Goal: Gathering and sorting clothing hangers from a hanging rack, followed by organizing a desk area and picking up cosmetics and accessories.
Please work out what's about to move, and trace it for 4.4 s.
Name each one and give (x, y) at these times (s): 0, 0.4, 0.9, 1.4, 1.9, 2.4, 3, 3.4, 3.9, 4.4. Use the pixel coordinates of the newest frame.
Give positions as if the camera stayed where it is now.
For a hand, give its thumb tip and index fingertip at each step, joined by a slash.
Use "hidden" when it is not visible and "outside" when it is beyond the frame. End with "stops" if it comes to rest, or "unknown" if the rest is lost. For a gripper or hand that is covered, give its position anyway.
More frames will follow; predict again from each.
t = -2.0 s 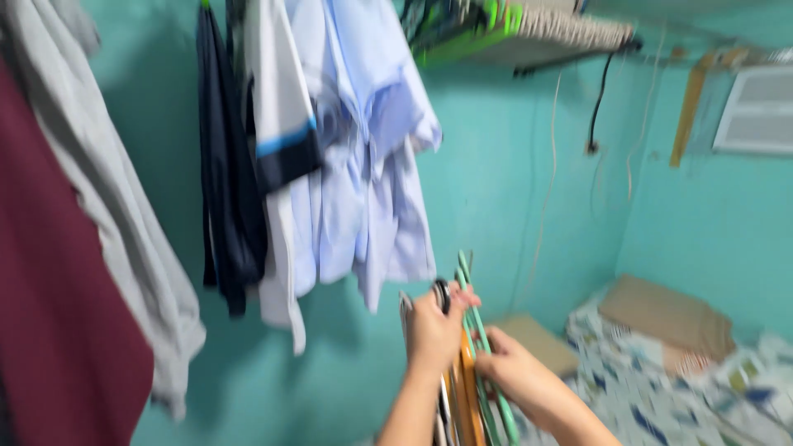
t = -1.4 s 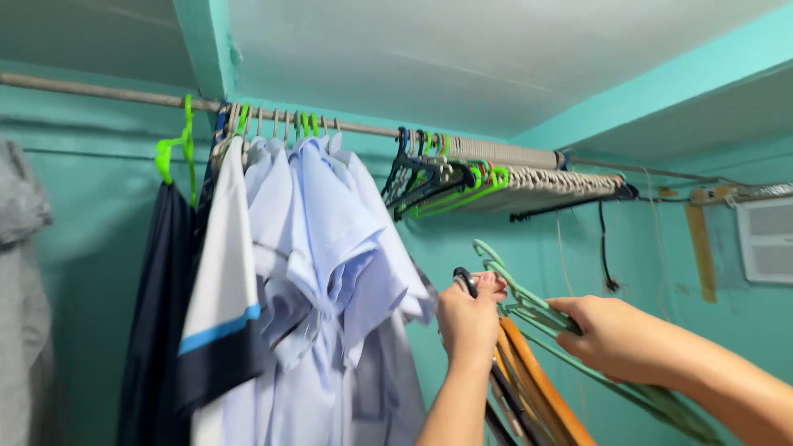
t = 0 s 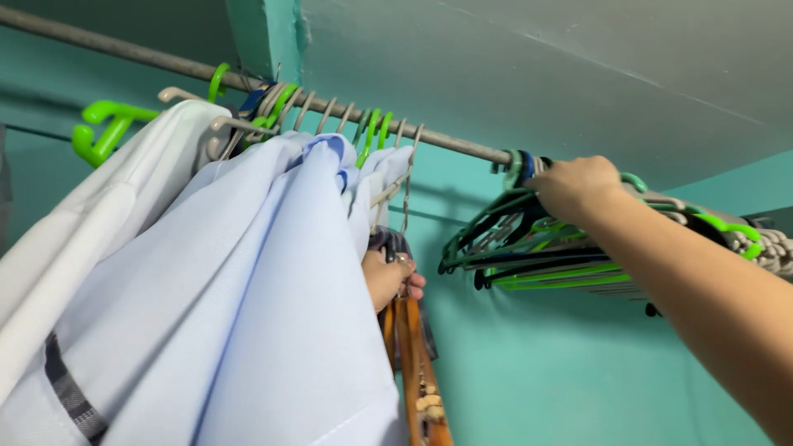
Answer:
dark green plastic hangers: (533, 204) (622, 211) stops
wooden hanger with metal hook: (419, 365) (581, 385) (619, 395) (583, 372) (564, 360) (524, 342) (565, 362) (543, 367) (683, 342) (703, 367)
wooden hanger with metal hook: (399, 359) (547, 387) (570, 386) (560, 284) (492, 360) (463, 363) (468, 366) (484, 367) (496, 391) (542, 372)
black and gray plastic hangers: (392, 279) (516, 379) (552, 390) (496, 280) (457, 325) (419, 365) (440, 351) (469, 366) (503, 399) (537, 372)
left hand: (410, 260)/(410, 266) (515, 279)/(522, 274) (522, 254)/(523, 262) (465, 244)/(473, 256) (490, 246)/(487, 247) (497, 262)/(493, 264) (455, 229)/(462, 227) (485, 232)/(481, 236) (487, 254)/(477, 263) (512, 229)/(490, 250)
right hand: (548, 186)/(534, 191) (560, 228)/(565, 224) (546, 340)/(541, 343) (517, 313)/(502, 319) (517, 312)/(525, 276) (494, 324)/(520, 278) (534, 320)/(555, 290) (507, 327)/(526, 289) (592, 284)/(592, 309) (607, 313)/(599, 309)

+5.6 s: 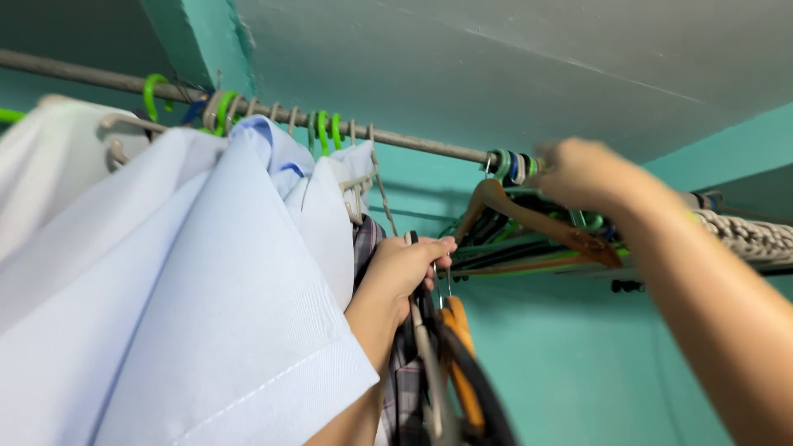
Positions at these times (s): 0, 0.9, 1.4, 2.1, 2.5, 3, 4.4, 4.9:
wooden hanger with metal hook: (461, 353) (534, 229) (499, 244) stops
black and gray plastic hangers: (446, 365) (448, 371) (490, 363) (567, 229) (498, 215) (360, 240) stops
navy garment on lime green hanger: hidden hidden hidden hidden hidden outside (160, 368) (146, 391)
white printed T-shirt with hangers: (50, 161) (50, 161) (50, 161) (50, 161) (50, 161) hidden (306, 349) (329, 376)
left hand: (450, 246)/(451, 250) (443, 217)/(439, 233) (418, 200)/(444, 221) (471, 231)/(448, 230) (456, 242)/(455, 203) (109, 250)/(48, 193) (212, 308)/(234, 265) (151, 277)/(192, 234)
right hand: (528, 181)/(539, 161) (522, 221)/(517, 221) (539, 217)/(543, 187) (591, 215)/(553, 192) (504, 208)/(481, 199) (207, 132)/(201, 107) (321, 220)/(339, 223) (357, 230)/(382, 233)

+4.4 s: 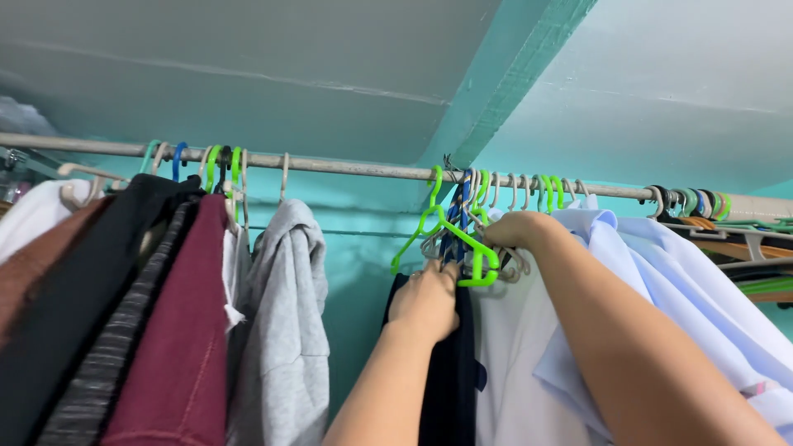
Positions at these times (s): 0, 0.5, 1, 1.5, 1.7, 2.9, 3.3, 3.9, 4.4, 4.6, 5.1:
navy garment on lime green hanger: (440, 353) (433, 369) (328, 359) (296, 368) (297, 366) (313, 321) (313, 321) (313, 321) hidden hidden hidden
white printed T-shirt with hangers: (514, 347) (546, 369) (511, 379) (415, 359) (397, 352) (235, 358) stops
pale blue uniform shirt on gray hanger: (589, 341) (589, 341) (589, 341) (589, 341) (589, 341) (418, 355) (402, 336) (278, 299) stops
pale blue uniform shirts on gray hangers: hidden hidden hidden hidden hidden (556, 363) (585, 351) (612, 389) (457, 335) (425, 317) (382, 340)
left hand: (443, 311)/(450, 278) (399, 289)/(417, 256) (288, 223)/(296, 236) (268, 237)/(267, 246) (278, 249)/(271, 252) (382, 265)/(388, 220) (418, 279)/(415, 236) (472, 362)/(462, 359) (364, 280)/(349, 261) (355, 279)/(335, 259) (353, 243)/(353, 216)
right hand: (488, 240)/(498, 241) (529, 247)/(547, 249) (565, 305)/(573, 297) (423, 238)/(438, 242) (383, 242)/(392, 239) (551, 267)/(563, 261) (566, 245)/(569, 246) (630, 367)/(617, 363) (446, 236)/(449, 237) (404, 216)/(407, 211) (350, 222)/(348, 240)

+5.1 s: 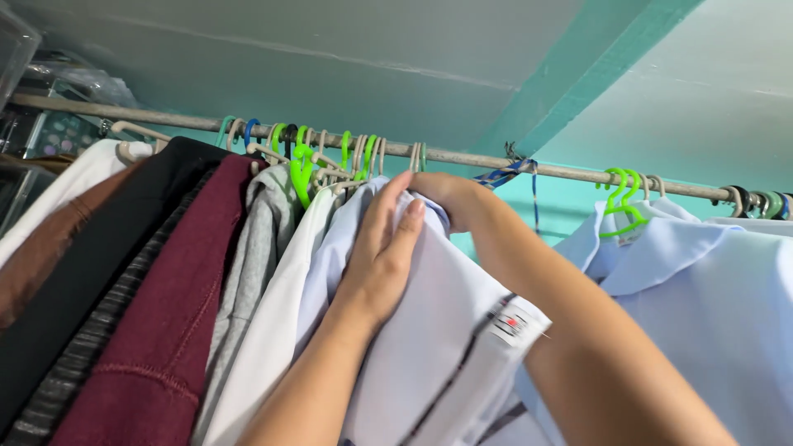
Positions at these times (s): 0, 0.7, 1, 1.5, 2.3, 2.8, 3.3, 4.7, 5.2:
pale blue uniform shirts on gray hangers: (434, 322) (337, 306) (346, 305) (295, 296) (295, 296) (295, 296) (295, 296) hidden hidden
pale blue uniform shirts on lime green hangers: (694, 316) (578, 344) (591, 334) (583, 342) (462, 326) (385, 289) (391, 307) hidden hidden
plaid garment on gray hanger: hidden hidden hidden hidden (595, 352) (576, 344) (602, 324) hidden hidden
left hand: (414, 205)/(409, 175) (463, 246)/(454, 229) (458, 316)/(445, 303) (497, 263)/(447, 269) (429, 251)/(429, 172) (432, 297)/(416, 281) (505, 266)/(438, 237) outside unknown
right hand: (395, 184)/(388, 205) (578, 254)/(593, 247) (601, 238)/(615, 239) (534, 237)/(538, 228) (493, 176)/(491, 180) (593, 241)/(630, 221) (581, 196)/(574, 198) outside/(226, 334) unknown

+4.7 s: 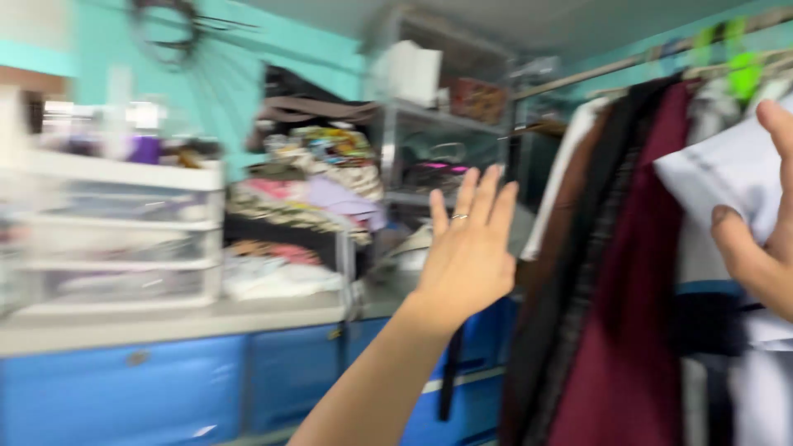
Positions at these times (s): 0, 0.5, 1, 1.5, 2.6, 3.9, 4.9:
left hand: (505, 261)/(510, 189) (58, 406)/(33, 332) outside outside unknown
right hand: (683, 220)/(720, 129) (306, 322)/(304, 249) outside outside outside unknown

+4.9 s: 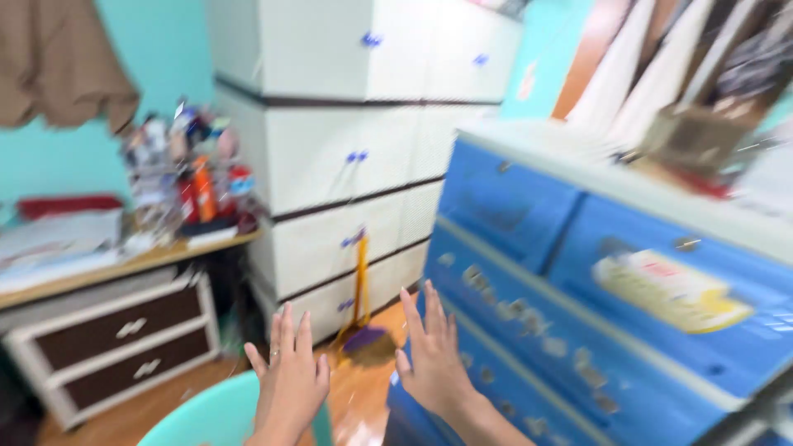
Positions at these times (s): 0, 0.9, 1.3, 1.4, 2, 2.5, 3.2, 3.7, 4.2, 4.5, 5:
blue comb: hidden hidden (601, 212) (591, 208) (562, 235) (529, 167) (218, 385) outside (204, 305) (247, 269) (297, 219)
red cosmetic tube: (704, 183) (704, 183) (704, 183) (704, 183) (683, 171) (630, 189) (297, 396) (191, 440) (278, 237) (301, 208) (340, 182)
gold cosmetic tube with black cap: (650, 170) (650, 170) (650, 170) (565, 184) (540, 188) (568, 203) outside outside (231, 268) (259, 220) (311, 183)
left hand: (324, 359)/(304, 311) (661, 238)/(641, 232) (599, 231)/(600, 202) (587, 225)/(594, 195) (583, 213)/(558, 216) (545, 168)/(523, 171) (247, 356)/(268, 370) (123, 411)/(155, 429) (221, 272)/(218, 297) (254, 241)/(271, 261) (315, 227)/(309, 229)
right hand: (400, 352)/(408, 292) (688, 170)/(676, 137) (652, 182)/(649, 131) (656, 188)/(640, 150) (641, 194)/(629, 179) (590, 199)/(603, 208) (271, 398)/(270, 389) outside/(184, 444) (268, 245)/(268, 251) (311, 207)/(305, 214) (342, 200)/(344, 196)

